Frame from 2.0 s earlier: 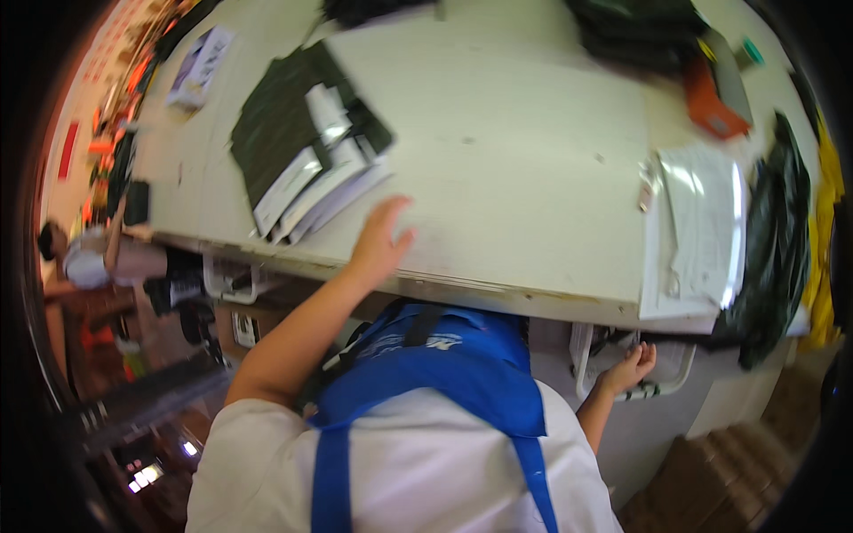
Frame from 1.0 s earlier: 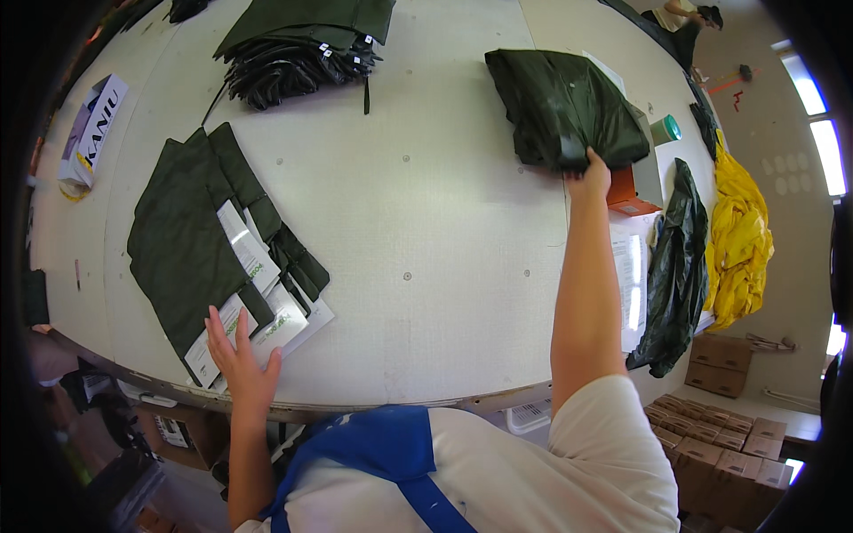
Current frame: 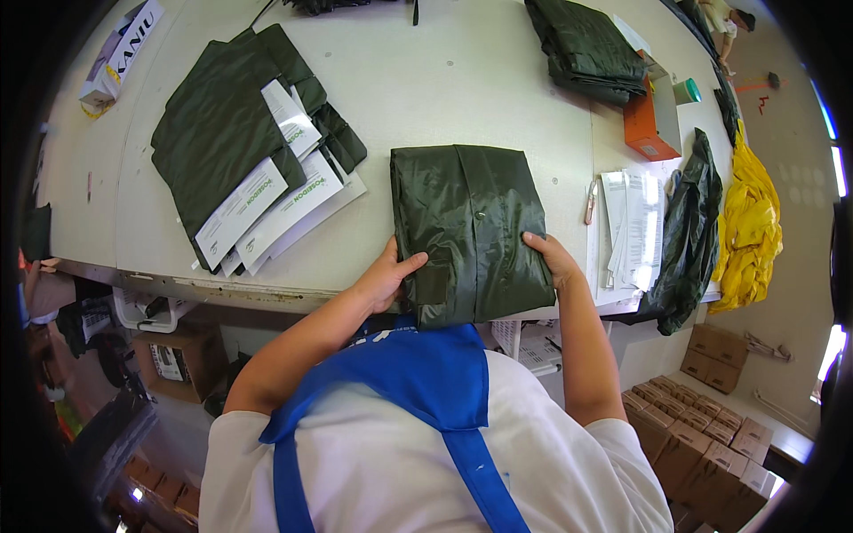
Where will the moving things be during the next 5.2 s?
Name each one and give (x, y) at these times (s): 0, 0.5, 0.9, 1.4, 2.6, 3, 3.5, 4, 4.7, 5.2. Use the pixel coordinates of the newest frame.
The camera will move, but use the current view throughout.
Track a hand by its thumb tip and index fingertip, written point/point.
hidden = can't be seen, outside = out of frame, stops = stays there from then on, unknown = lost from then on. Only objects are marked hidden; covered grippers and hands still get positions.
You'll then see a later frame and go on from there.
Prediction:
folded dark green raincoat: (471, 233) (436, 205) (462, 215) (472, 218) (480, 287) (518, 266) (512, 249) (527, 284) (528, 253) (545, 245)
green zip pouch with printed insert: (224, 153) (224, 153) (224, 153) (235, 155) (482, 173) (515, 169) (530, 156) (546, 180) (559, 168) (571, 163)
left hand: (427, 255)/(418, 231) (450, 268)/(450, 254) (379, 240)/(382, 217) (199, 209)/(191, 204) (460, 224)/(476, 210) (473, 237)/(478, 229) (463, 226)/(457, 211) (475, 262)/(484, 236) (477, 266)/(492, 238) (489, 250)/(490, 238)
right hand: (525, 235)/(512, 232) (462, 258)/(492, 209) (478, 282)/(505, 214) (489, 282)/(518, 219) (529, 325)/(525, 266) (533, 300)/(565, 251) (520, 287)/(547, 246) (542, 264)/(546, 236) (559, 228)/(557, 209) (578, 223)/(567, 206)

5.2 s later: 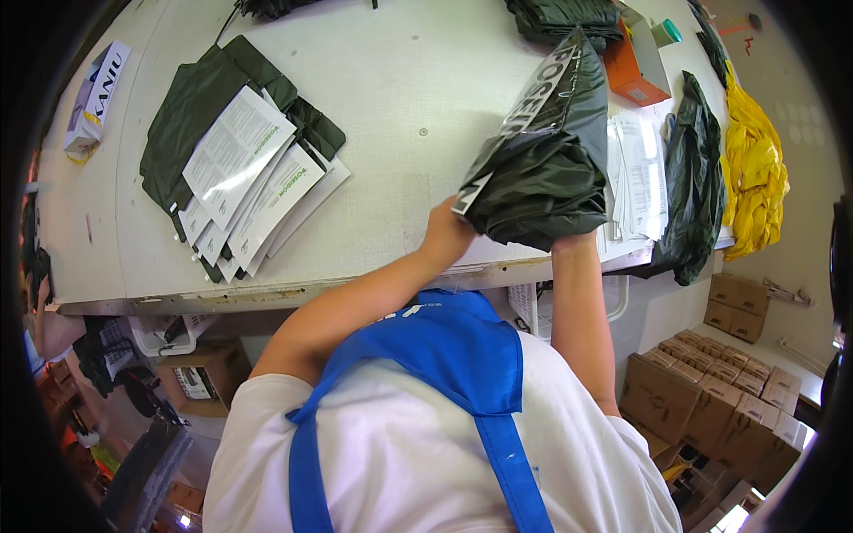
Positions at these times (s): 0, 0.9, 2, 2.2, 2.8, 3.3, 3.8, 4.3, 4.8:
folded dark green raincoat: (540, 200) (494, 222) (475, 231) (460, 233) (461, 242) (456, 239) (438, 234) (527, 207) (523, 161)
green zip pouch with printed insert: (553, 113) (491, 142) (465, 141) (459, 141) (455, 146) (450, 149) (437, 142) (506, 117) (488, 118)
left hand: (484, 213)/(483, 201) (462, 220)/(447, 173) (448, 231)/(423, 179) (445, 230)/(432, 182) (437, 220)/(413, 188) (439, 232)/(413, 183) (431, 230)/(402, 184) (481, 140)/(472, 92) (481, 197)/(484, 170)
right hand: (570, 171)/(556, 156) (529, 179)/(533, 168) (483, 170)/(482, 144) (430, 159)/(436, 129) (475, 186)/(473, 158) (433, 168)/(439, 136) (444, 194)/(446, 162) (547, 191)/(514, 162) (544, 206)/(543, 204)

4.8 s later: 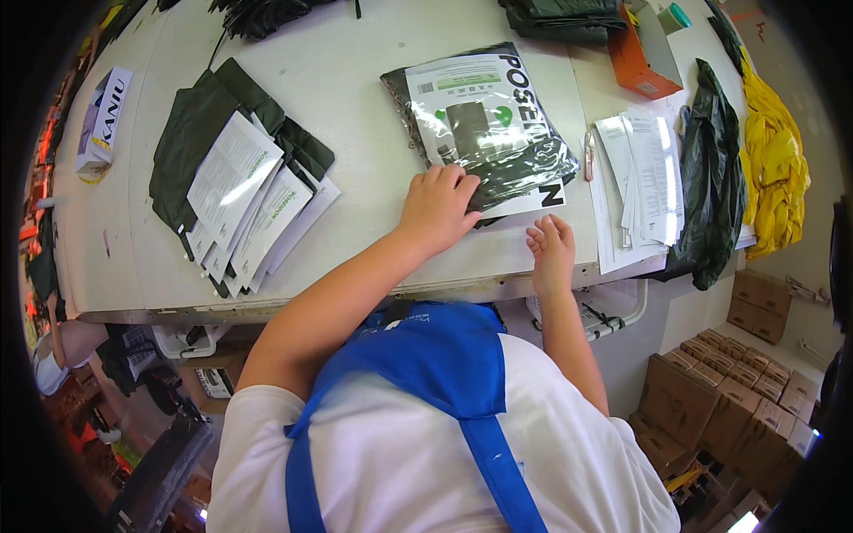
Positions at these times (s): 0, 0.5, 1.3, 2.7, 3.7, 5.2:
folded dark green raincoat: (517, 171) (520, 159) (513, 156) (448, 234) (459, 235) (454, 195)
green zip pouch with printed insert: (477, 127) (472, 124) (466, 121) (493, 259) (490, 256) (504, 222)
left hand: (474, 211)/(475, 182) (479, 210)/(486, 202) (475, 199)/(479, 192) (442, 197)/(436, 208) (456, 220)/(455, 215) (432, 200)/(436, 198)
right hand: (544, 216)/(545, 212) (548, 172)/(544, 179) (522, 180)/(522, 189) (462, 173)/(479, 156) (486, 188)/(486, 175) (437, 271)/(423, 233)

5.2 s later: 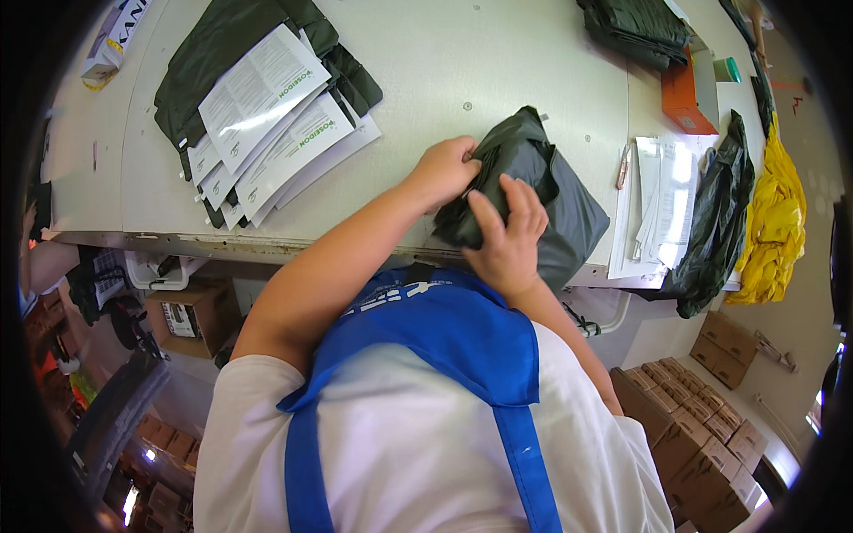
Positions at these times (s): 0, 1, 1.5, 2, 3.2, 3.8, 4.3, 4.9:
folded dark green raincoat: (504, 167) (491, 167) (486, 157) (482, 152) (483, 160) (491, 149) (507, 154) (496, 152)
green zip pouch with printed insert: (546, 207) (539, 201) (533, 194) (519, 188) (503, 209) (518, 201) (521, 207) (518, 208)
left hand: (475, 166)/(478, 166) (458, 195)/(454, 186) (444, 194)/(441, 185) (439, 209)/(436, 192) (455, 188)/(450, 167) (471, 176)/(461, 173) (468, 186)/(465, 172) (469, 175)/(453, 158)
right hand: (468, 239)/(472, 197) (482, 219)/(472, 180) (463, 214)/(462, 193) (448, 209)/(450, 199) (489, 168)/(519, 120) (456, 209)/(468, 165) (466, 222)/(495, 173) (476, 212)/(494, 181)

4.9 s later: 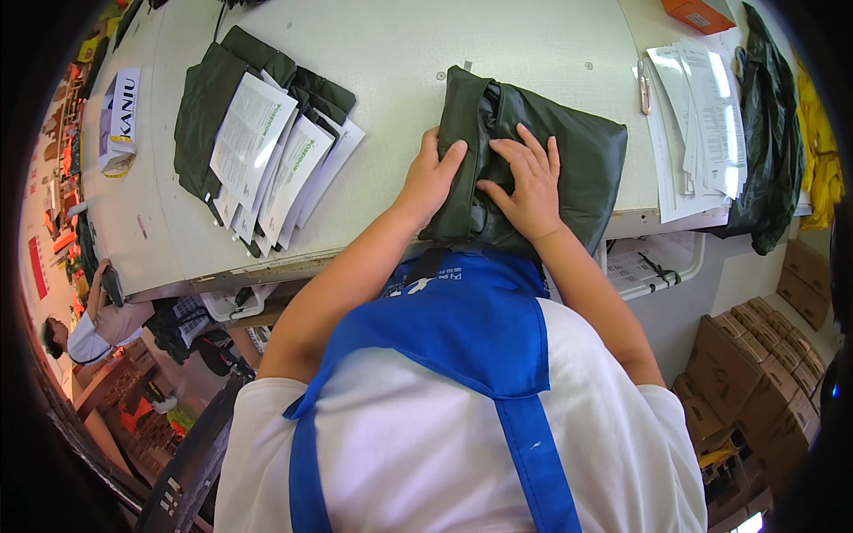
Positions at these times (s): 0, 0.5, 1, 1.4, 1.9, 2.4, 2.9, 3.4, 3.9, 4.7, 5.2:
green zip pouch with printed insert: (530, 167) (537, 168) (537, 167) (540, 167) (541, 171) (535, 180) (521, 168) (515, 178) (502, 204) (503, 204) (593, 328)
left hand: (464, 146)/(450, 133) (486, 158)/(452, 128) (490, 153)/(451, 126) (491, 157)/(450, 126) (493, 150)/(450, 125) (489, 160)/(450, 128) (460, 213)/(451, 205) (454, 233)/(445, 229) (442, 255)/(432, 252) (460, 140)/(458, 140) (578, 377)/(597, 351)
right hand: (486, 183)/(493, 145) (499, 175)/(506, 141) (485, 215)/(491, 202) (475, 218)/(482, 203) (463, 233)/(465, 229) (479, 189)/(485, 186) (466, 200)/(474, 201) (472, 159)/(480, 159) (485, 115)/(493, 115) (500, 149)/(520, 131) (613, 344)/(622, 337)

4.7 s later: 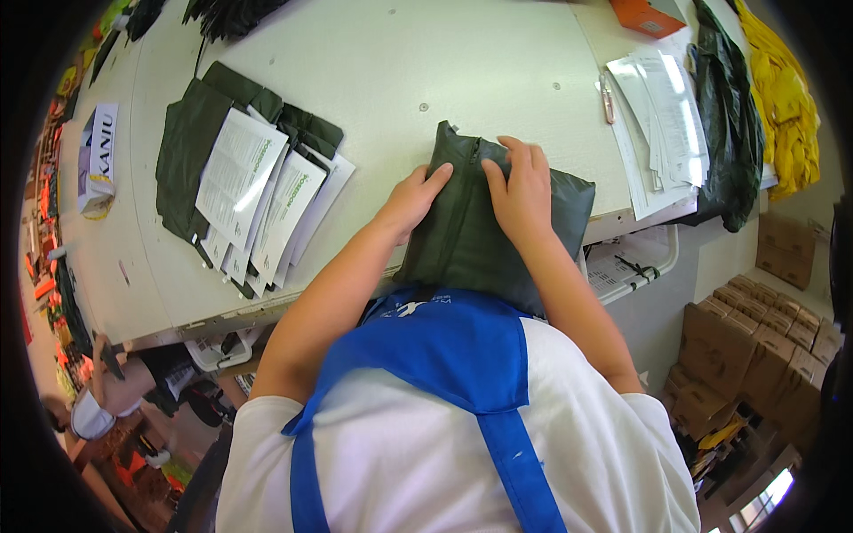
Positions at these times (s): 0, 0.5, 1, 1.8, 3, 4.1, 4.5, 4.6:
green zip pouch with printed insert: (493, 220) (592, 324) hidden hidden hidden hidden hidden hidden
folded dark green raincoat: hidden outside outside outside (472, 142) (444, 162) (445, 174) (444, 171)
left hand: (446, 165)/(442, 166) (588, 369)/(600, 344) (522, 274)/(520, 251) (349, 253)/(329, 219) (461, 181)/(462, 171) (420, 189)/(435, 186) (435, 204)/(451, 203) (434, 204)/(443, 197)
right hand: (486, 168)/(502, 150) (613, 336)/(619, 328) (685, 273)/(686, 284) outside (582, 213)/(580, 214) (544, 125)/(526, 129) (543, 149)/(527, 157) (540, 143)/(524, 154)

